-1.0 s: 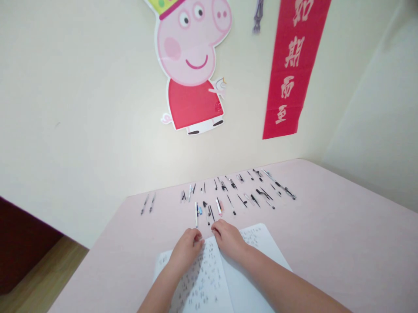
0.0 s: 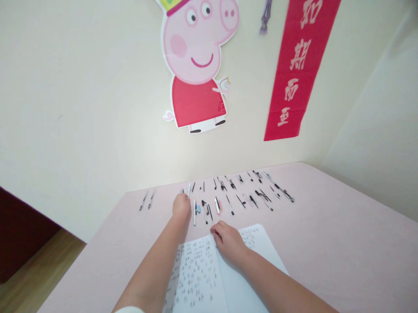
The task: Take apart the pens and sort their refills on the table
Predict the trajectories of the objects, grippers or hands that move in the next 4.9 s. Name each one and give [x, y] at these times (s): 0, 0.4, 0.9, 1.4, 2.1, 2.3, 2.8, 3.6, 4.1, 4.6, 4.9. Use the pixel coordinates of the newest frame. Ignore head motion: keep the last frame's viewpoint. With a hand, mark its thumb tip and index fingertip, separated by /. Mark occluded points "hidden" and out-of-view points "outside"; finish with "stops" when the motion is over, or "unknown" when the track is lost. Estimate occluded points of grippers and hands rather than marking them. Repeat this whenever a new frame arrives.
clear gel pen with cap: [152, 199] [152, 199] [152, 199] [153, 197] [173, 190] [203, 205] [216, 221] [214, 224] stops
left hand: [188, 199]/[188, 199] [189, 198]/[191, 200] [175, 197]/[174, 195] [158, 204]/[158, 205] [173, 198]/[171, 196] [202, 213]/[199, 207] [214, 227]/[214, 222] [210, 228]/[210, 231] [210, 225]/[208, 234] [209, 227]/[209, 229] [208, 226]/[208, 229]
right hand: [216, 233]/[211, 233] [216, 232]/[211, 233] [216, 232]/[211, 232] [217, 232]/[211, 232] [217, 232]/[210, 230] [220, 219]/[216, 217] [228, 209]/[228, 217] [227, 210]/[228, 218] stops

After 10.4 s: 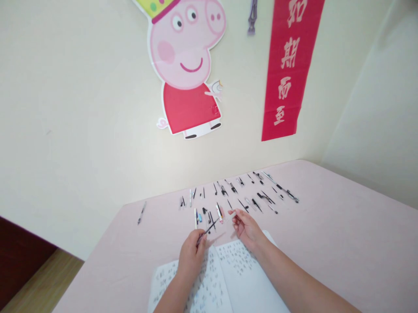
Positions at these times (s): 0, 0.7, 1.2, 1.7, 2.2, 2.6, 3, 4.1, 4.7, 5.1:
clear gel pen with cap: [201, 237] [179, 226] [172, 229] stops
clear pen barrel: [231, 217] [206, 221] [185, 214] [186, 212] [187, 213] [188, 209] [182, 223] [188, 213] hidden hidden
black ink refill: [212, 226] [185, 214] [176, 214] [175, 214] [177, 215] [177, 215] [174, 215] [183, 200] [181, 221] [181, 221]
left hand: [205, 236]/[206, 235] [185, 223]/[185, 225] [175, 227]/[176, 227] [174, 227]/[176, 228] [176, 228]/[177, 228] [176, 227]/[176, 228] [173, 227]/[174, 228] [176, 227]/[176, 227] [173, 227]/[174, 227] [172, 227]/[174, 226]
right hand: [236, 210]/[235, 212] [206, 220]/[204, 225] [185, 214]/[186, 212] [185, 205]/[183, 210] [179, 204]/[181, 208] [186, 199]/[184, 201] [183, 224]/[182, 226] [186, 197]/[184, 201] [182, 219]/[183, 219] unknown

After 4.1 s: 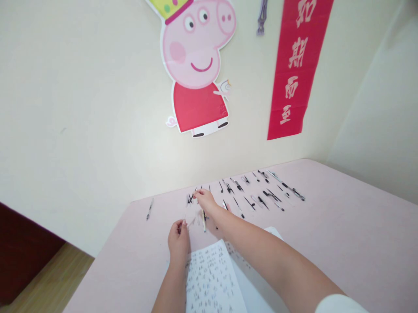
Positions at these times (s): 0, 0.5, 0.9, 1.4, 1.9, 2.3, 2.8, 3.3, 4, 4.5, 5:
clear gel pen with cap: [181, 225] [180, 225] [180, 225] [183, 225] [190, 228] [190, 226] [195, 227] [197, 232] [196, 231] [182, 230] [188, 222]
black ink refill: [191, 197] [190, 216] stops
left hand: [186, 222]/[186, 222] [183, 222]/[183, 223] [183, 222]/[183, 222] [189, 222]/[188, 221] [190, 220]/[188, 218] [184, 219]/[183, 217] [190, 222]/[190, 222] [198, 226]/[197, 223] [196, 226]/[197, 222] [180, 223]/[182, 219] [185, 217]/[185, 213]
right hand: [194, 194]/[192, 198] [190, 215]/[191, 215] unknown

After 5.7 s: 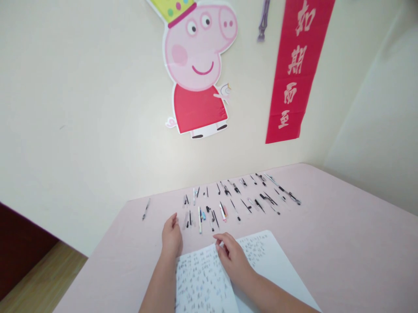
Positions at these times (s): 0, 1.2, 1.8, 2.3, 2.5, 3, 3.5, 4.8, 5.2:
clear gel pen with cap: [146, 210] [146, 210] [146, 210] [147, 209] [149, 208] [155, 208] [219, 222] [219, 234] [219, 235]
left hand: [179, 222]/[178, 215] [193, 226]/[189, 215] [171, 216]/[169, 211] [153, 216]/[150, 215] [152, 216]/[153, 217] [155, 216]/[155, 215] [211, 238]/[206, 230] [214, 239]/[215, 243] [214, 238]/[215, 246]
right hand: [220, 248]/[213, 239] [222, 241]/[216, 235] [222, 241]/[217, 235] [222, 241]/[217, 235] [222, 241]/[216, 234] [222, 240]/[216, 234] [230, 223]/[226, 223] [230, 221]/[228, 222] [230, 222]/[229, 223]

